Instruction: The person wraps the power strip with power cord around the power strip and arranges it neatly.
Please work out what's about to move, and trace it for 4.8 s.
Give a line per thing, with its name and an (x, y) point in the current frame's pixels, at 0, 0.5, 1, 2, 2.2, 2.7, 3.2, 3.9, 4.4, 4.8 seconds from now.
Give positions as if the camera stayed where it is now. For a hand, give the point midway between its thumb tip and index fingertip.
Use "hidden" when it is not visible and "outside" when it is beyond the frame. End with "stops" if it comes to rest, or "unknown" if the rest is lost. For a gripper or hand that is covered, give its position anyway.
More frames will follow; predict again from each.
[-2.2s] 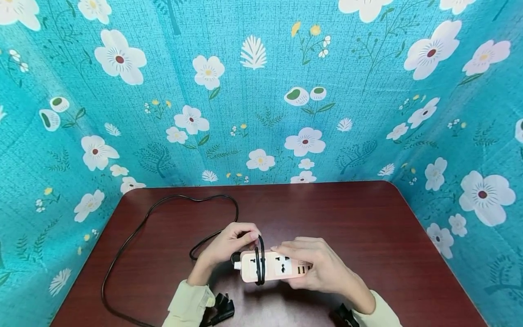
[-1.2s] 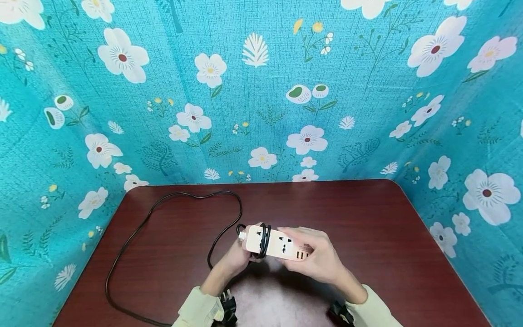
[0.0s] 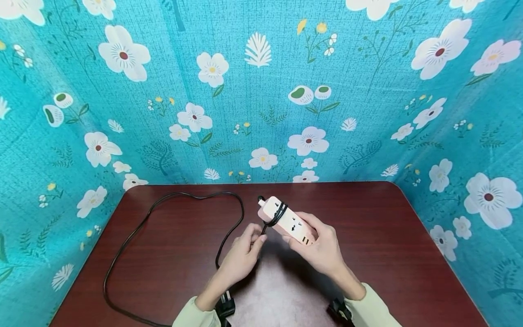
pale pink power strip with black cord: (288, 222) (289, 218) (288, 218) (299, 210) (298, 211) (294, 213) (287, 218) (282, 227) (281, 240) (276, 259)
right hand: (294, 228) (297, 225) (297, 226) (311, 216) (310, 216) (306, 219) (300, 223) (295, 230) (291, 243) (288, 259)

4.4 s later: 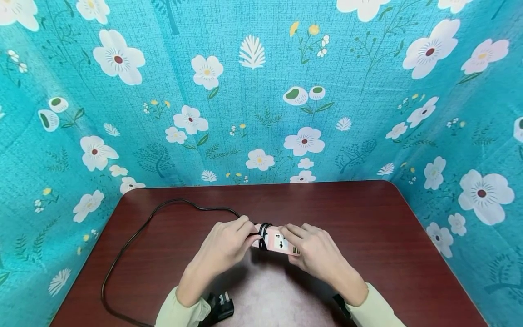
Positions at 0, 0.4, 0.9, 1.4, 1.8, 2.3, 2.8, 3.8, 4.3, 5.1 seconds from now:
pale pink power strip with black cord: (278, 240) (273, 259) (269, 265) (267, 269) (266, 256) (271, 242) (271, 240) (284, 217) (289, 210) (289, 212)
left hand: (260, 236) (262, 245) (258, 246) (256, 246) (264, 236) (264, 232) (262, 227) (267, 235) (270, 243) (266, 237)
right hand: (288, 243) (285, 259) (281, 264) (277, 271) (274, 258) (280, 245) (280, 244) (295, 222) (300, 214) (301, 215)

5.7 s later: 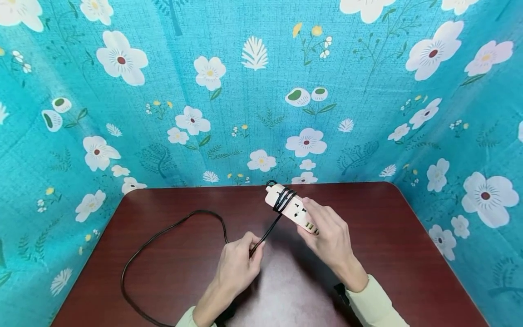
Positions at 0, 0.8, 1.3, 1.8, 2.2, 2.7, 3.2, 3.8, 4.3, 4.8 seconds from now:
pale pink power strip with black cord: (294, 209) (283, 218) (279, 234) (276, 251) (273, 262) (271, 268) (272, 266) (273, 250) (277, 235) (285, 221)
left hand: (266, 245) (257, 234) (257, 236) (260, 242) (260, 248) (260, 248) (261, 242) (271, 239) (264, 237) (271, 241)
right hand: (307, 214) (298, 222) (291, 238) (286, 255) (284, 263) (281, 266) (283, 264) (283, 251) (286, 239) (294, 226)

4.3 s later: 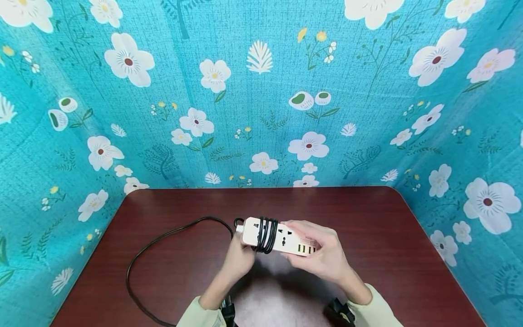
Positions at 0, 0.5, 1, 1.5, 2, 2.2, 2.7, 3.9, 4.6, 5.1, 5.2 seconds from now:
pale pink power strip with black cord: (279, 237) (287, 223) (292, 215) (294, 212) (303, 205) (303, 205) (297, 208) (287, 217) (275, 235) (270, 255) (268, 257)
left hand: (266, 239) (273, 243) (266, 245) (256, 247) (261, 248) (265, 253) (262, 256) (257, 238) (257, 231) (265, 235) (264, 237)
right hand: (288, 242) (297, 228) (301, 221) (305, 221) (313, 214) (314, 213) (309, 215) (300, 222) (288, 240) (283, 257) (281, 259)

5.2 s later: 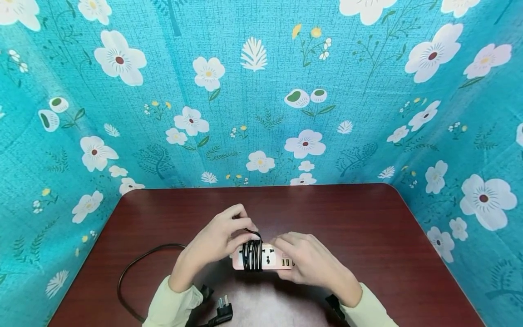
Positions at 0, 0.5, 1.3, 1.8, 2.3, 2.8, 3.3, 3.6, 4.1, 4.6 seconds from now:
pale pink power strip with black cord: (264, 257) (258, 267) (260, 257) (264, 251) (267, 242) (285, 221) (284, 217) (283, 215) (280, 212) (287, 207)
left hand: (260, 237) (255, 233) (268, 236) (263, 234) (262, 240) (275, 253) (277, 259) (275, 254) (264, 244) (261, 249)
right hand: (277, 259) (272, 267) (277, 258) (281, 253) (284, 243) (301, 226) (299, 225) (299, 223) (295, 221) (304, 217)

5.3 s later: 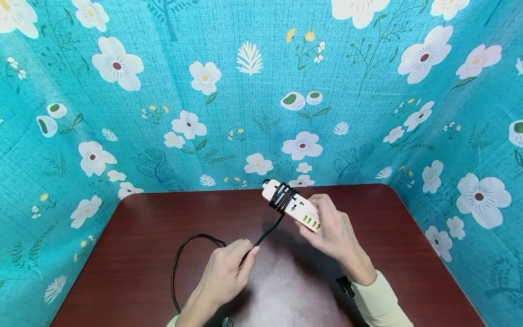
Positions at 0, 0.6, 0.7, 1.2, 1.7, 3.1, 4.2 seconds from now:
pale pink power strip with black cord: (293, 205) (287, 208) (287, 209) (285, 213) (285, 214) (268, 242) (260, 264)
left hand: (258, 257) (255, 252) (255, 250) (259, 240) (260, 237) (257, 230) (256, 240)
right hand: (308, 215) (304, 218) (304, 218) (302, 222) (301, 222) (284, 246) (274, 266)

